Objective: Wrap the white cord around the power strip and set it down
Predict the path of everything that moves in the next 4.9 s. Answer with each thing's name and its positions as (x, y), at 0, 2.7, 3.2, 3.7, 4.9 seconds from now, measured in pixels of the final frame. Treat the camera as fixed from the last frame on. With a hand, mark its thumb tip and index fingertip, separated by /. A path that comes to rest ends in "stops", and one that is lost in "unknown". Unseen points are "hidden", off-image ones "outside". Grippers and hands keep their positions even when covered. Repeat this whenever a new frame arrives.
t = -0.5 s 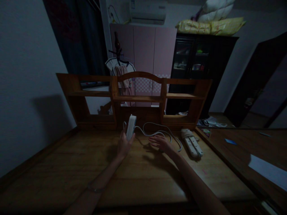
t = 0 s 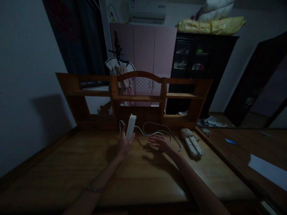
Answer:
white power strip with cord: (130, 129) (134, 168) (128, 148) (138, 150) (132, 133)
left hand: (134, 134)/(126, 124) (135, 180)/(139, 172) (124, 130)/(139, 142) unknown
right hand: (155, 138)/(152, 137) (151, 123)/(150, 124) (142, 125)/(143, 127) (148, 118)/(146, 121) (147, 137)/(146, 137)

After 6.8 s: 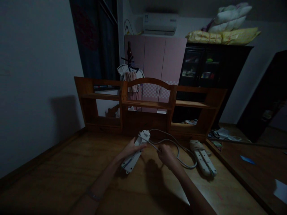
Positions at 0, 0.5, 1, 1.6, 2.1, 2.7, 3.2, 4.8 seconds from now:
white power strip with cord: (136, 152) (138, 148) (149, 152) (157, 171) (154, 154) (134, 141) (138, 148) (153, 159)
left hand: (146, 145)/(144, 141) (146, 142)/(140, 132) unknown
right hand: (158, 151)/(157, 153) (151, 148)/(152, 149) (153, 151)/(157, 150) (157, 150)/(163, 152) (157, 146)/(158, 152) (150, 150)/(151, 150) (150, 153)/(153, 152) (159, 151)/(162, 150)

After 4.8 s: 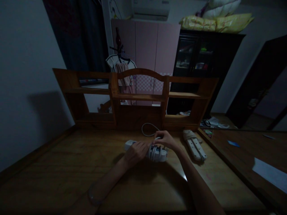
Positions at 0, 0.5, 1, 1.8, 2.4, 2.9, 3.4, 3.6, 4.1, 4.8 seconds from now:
white power strip with cord: (147, 151) (145, 149) (141, 141) (137, 135) (142, 139) (142, 140) (143, 138) (142, 138) (141, 137) (134, 131)
left hand: (147, 149)/(152, 144) (146, 151)/(148, 141) (145, 145)/(143, 134) (143, 139)/(135, 129) (147, 145)/(143, 130) (146, 145)/(142, 130) (147, 144)/(142, 131) (147, 145)/(142, 129) (145, 141)/(138, 128) (138, 137)/(132, 124)
right hand: (153, 142)/(156, 141) (154, 136)/(154, 140) unknown

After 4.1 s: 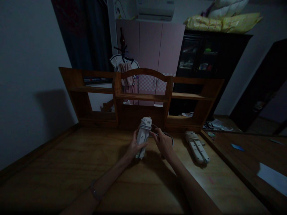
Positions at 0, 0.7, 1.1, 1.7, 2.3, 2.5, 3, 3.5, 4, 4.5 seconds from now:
white power strip with cord: (143, 137) (136, 130) (142, 136) (153, 151) (160, 156) (152, 145) (136, 131) (134, 132) (135, 133) (134, 134)
left hand: (147, 142)/(140, 128) (140, 137)/(134, 124) (137, 143)/(144, 129) (146, 152)/(160, 147) (155, 163)/(162, 147) (153, 152)/(152, 134) (142, 136)/(135, 125) (140, 135)/(133, 125) (139, 135)/(135, 128) (139, 135)/(136, 130)
right hand: (153, 134)/(156, 131) (153, 137)/(152, 137) (151, 140)/(152, 142) (161, 132)/(165, 141) (159, 137)/(160, 141) (159, 133)/(156, 137) (153, 142)/(153, 130) (162, 154)/(159, 149) (152, 150)/(154, 147) (155, 149)/(151, 142)

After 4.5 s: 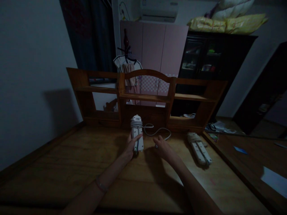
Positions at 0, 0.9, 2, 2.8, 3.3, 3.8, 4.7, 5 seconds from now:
white power strip with cord: (137, 134) (138, 134) (146, 139) (147, 141) (148, 141) stops
left hand: (142, 135)/(139, 130) (142, 135)/(140, 130) (149, 142)/(150, 139) (151, 145)/(146, 129) (152, 148)/(144, 129) (152, 149)/(147, 130) (153, 149)/(141, 127) (151, 148)/(144, 129)

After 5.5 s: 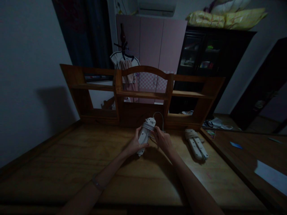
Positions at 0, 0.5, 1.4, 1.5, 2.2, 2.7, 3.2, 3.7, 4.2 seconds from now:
white power strip with cord: (145, 136) (144, 132) (131, 125) (135, 127) (142, 129) (142, 131) (146, 138) (158, 147) (159, 148)
left hand: (148, 144)/(143, 127) (148, 140)/(141, 125) (136, 131)/(127, 120) (137, 134)/(132, 121) (139, 138)/(141, 123) (144, 140)/(140, 124) (138, 145)/(150, 131) (149, 150)/(157, 145) (151, 149)/(159, 142)
right hand: (153, 132)/(154, 129) (153, 132)/(155, 128) (151, 135)/(149, 131) (150, 137)/(149, 134) (162, 128)/(164, 127) (156, 134)/(156, 132) (154, 136)/(155, 134) (161, 135)/(163, 135) (161, 136)/(162, 137)

